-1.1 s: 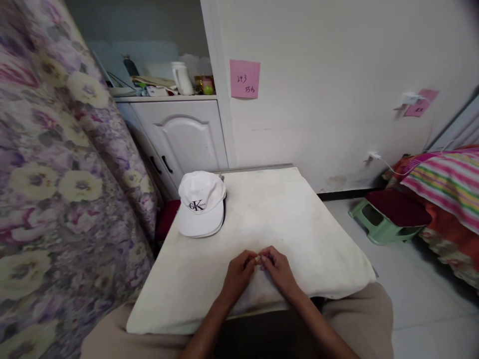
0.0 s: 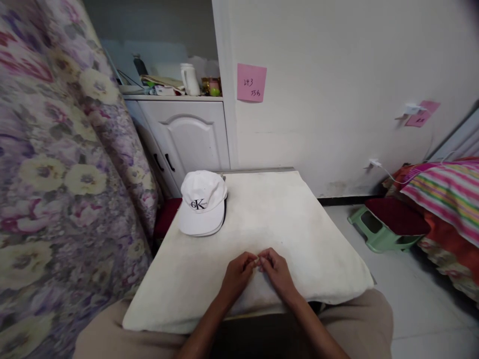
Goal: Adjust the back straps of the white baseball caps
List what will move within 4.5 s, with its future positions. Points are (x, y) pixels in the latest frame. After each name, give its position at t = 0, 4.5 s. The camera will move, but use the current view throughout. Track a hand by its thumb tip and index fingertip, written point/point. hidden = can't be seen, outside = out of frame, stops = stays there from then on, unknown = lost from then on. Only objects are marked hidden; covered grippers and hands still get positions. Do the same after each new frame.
left hand: (256, 261)/(259, 265) (233, 252)/(236, 245)
right hand: (262, 258)/(260, 261) (291, 226)/(287, 232)

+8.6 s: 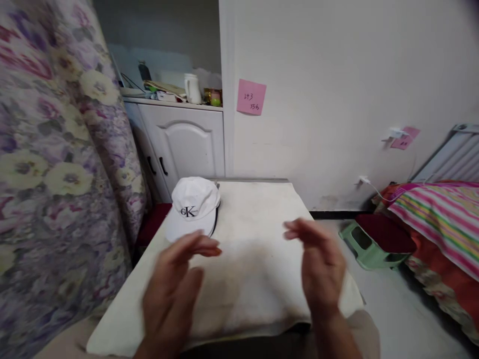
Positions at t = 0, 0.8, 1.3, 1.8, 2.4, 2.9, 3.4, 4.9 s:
right hand: (311, 251)/(304, 226) (244, 272)/(241, 267) (241, 274)/(238, 273) (241, 273)/(236, 274) (243, 274)/(237, 274) (242, 272)/(236, 274) (239, 273)/(235, 277) (280, 190)/(265, 220)

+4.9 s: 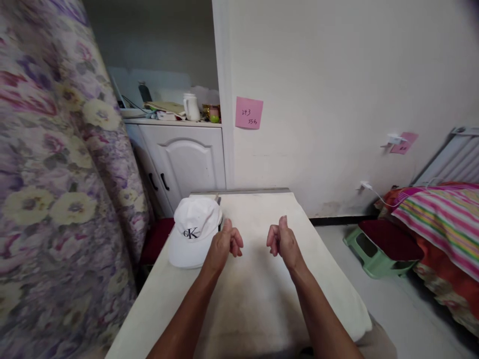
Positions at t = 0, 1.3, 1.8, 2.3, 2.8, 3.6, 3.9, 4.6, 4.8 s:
white baseball cap with cK logo: (195, 230) (192, 234) (182, 223) (202, 250) (248, 276) (271, 281) (272, 297) (275, 317) (271, 306)
left hand: (229, 219)/(242, 247) (195, 285)/(198, 285) (194, 285)/(197, 287) (181, 279)/(191, 278) (228, 269)/(234, 259) (233, 253)/(242, 249) (239, 272)/(241, 271) (253, 295)/(251, 297) (253, 267)/(249, 272)
right hand: (283, 216)/(269, 246) (210, 250)/(215, 251) (199, 238)/(206, 239) (227, 271)/(233, 274) (274, 316)/(263, 301) (307, 263)/(293, 258) (310, 296)/(300, 290) (299, 301)/(298, 307) (291, 264)/(292, 274)

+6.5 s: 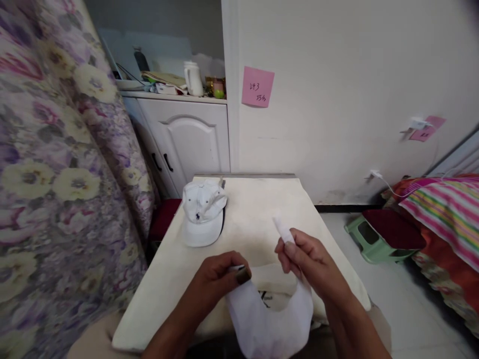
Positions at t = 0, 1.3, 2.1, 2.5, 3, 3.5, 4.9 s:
white baseball cap with cK logo: (270, 315) (265, 323) (269, 322) stops
left hand: (248, 269)/(246, 280) (242, 273)/(243, 283) (244, 275)/(246, 281) (246, 273)/(248, 281) (249, 274)/(245, 273) (248, 272)/(244, 277) (249, 271)/(242, 267)
right hand: (282, 244)/(276, 252) (258, 274)/(260, 283) (257, 279)/(262, 288) (254, 274)/(258, 285) (259, 277)/(261, 284) (257, 275)/(260, 281) (253, 269)/(258, 276)

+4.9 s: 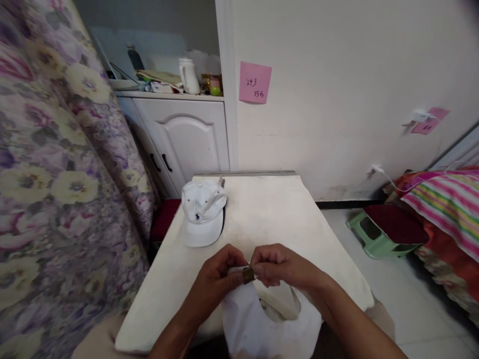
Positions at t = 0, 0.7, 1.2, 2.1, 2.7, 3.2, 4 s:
white baseball cap with cK logo: (271, 322) (271, 324) (270, 327) (273, 333) (273, 333) (274, 337) (276, 338)
left hand: (250, 272)/(243, 268) (253, 276)/(243, 273) (257, 284)/(248, 278) (266, 296)/(256, 285) (264, 295)/(255, 287) (265, 290)/(257, 291) (269, 313)/(269, 291)
right hand: (254, 271)/(258, 277) (257, 273)/(260, 270) (259, 285)/(262, 277) (266, 291)/(271, 295) (274, 294)/(276, 295) (266, 294)/(271, 300) (265, 302)/(268, 304)

